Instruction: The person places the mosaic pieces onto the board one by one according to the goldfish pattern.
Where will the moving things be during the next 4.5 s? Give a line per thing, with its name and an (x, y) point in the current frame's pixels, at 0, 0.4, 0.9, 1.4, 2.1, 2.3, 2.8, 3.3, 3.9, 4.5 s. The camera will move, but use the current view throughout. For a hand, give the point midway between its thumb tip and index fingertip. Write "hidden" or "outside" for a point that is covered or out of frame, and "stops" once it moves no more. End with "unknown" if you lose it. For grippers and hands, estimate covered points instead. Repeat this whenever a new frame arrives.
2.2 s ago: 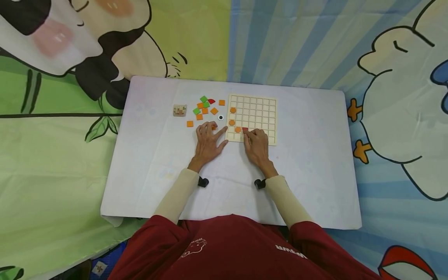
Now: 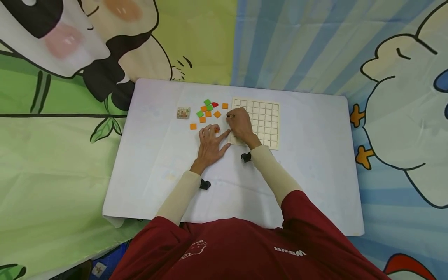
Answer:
white round eye tile with black dot: (228, 117) (256, 117) (249, 127) stops
orange square tile: (218, 114) (218, 114) (218, 114) (218, 114) (217, 115) (219, 117) (233, 114) (250, 121) stops
right hand: (226, 116) (251, 116) (246, 128) (246, 127) (215, 116) (216, 120) (227, 114) (247, 120) stops

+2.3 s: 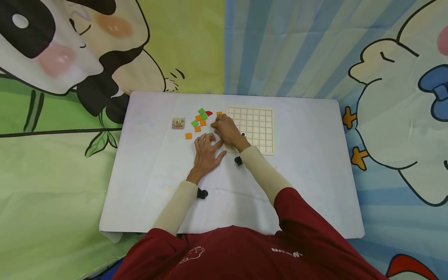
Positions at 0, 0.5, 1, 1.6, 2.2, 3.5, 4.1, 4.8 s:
orange square tile: (214, 124) (226, 121) (244, 128) stops
red quarter-circle tile: (209, 114) (209, 114) (209, 114) (209, 114) (209, 114) (208, 113) (211, 120) (248, 112)
right hand: (210, 127) (221, 121) (240, 127) (241, 129) (242, 129) (204, 119) (210, 121) (245, 110)

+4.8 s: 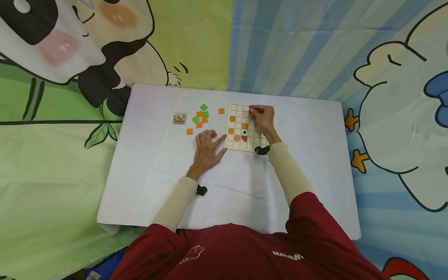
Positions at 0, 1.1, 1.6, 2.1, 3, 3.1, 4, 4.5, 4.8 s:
red quarter-circle tile: (251, 110) (246, 119) stops
right hand: (248, 108) (245, 117) (244, 116) (242, 117) (243, 118) (244, 118) (250, 117) (250, 120) (250, 122)

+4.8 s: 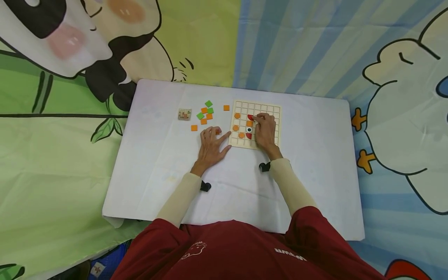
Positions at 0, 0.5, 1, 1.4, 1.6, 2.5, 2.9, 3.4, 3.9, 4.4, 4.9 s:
right hand: (255, 119) (255, 117) (257, 117) (253, 115) (248, 114) (250, 111) (251, 117) (254, 118) (255, 118) (254, 115) (247, 117)

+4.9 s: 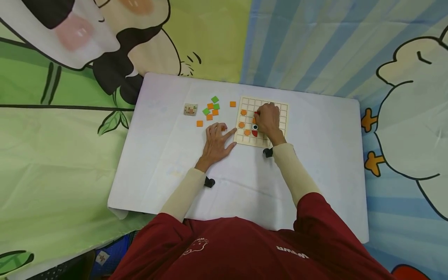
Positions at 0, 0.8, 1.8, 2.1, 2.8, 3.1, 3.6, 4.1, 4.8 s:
right hand: (254, 114) (257, 109) (253, 114) (256, 114) (253, 133) (253, 133) (257, 127) (256, 130) (263, 128)

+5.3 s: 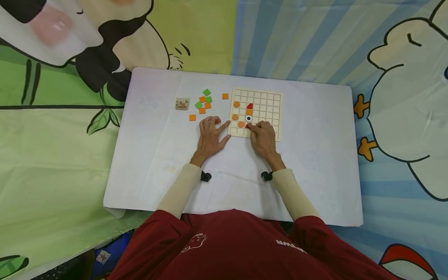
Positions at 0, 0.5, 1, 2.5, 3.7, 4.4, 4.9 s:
orange square tile: hidden hidden hidden (212, 112) (218, 108) (254, 126) (254, 126)
right hand: (251, 126) (253, 107) (255, 107) (209, 111) (215, 108) (252, 126) (251, 127)

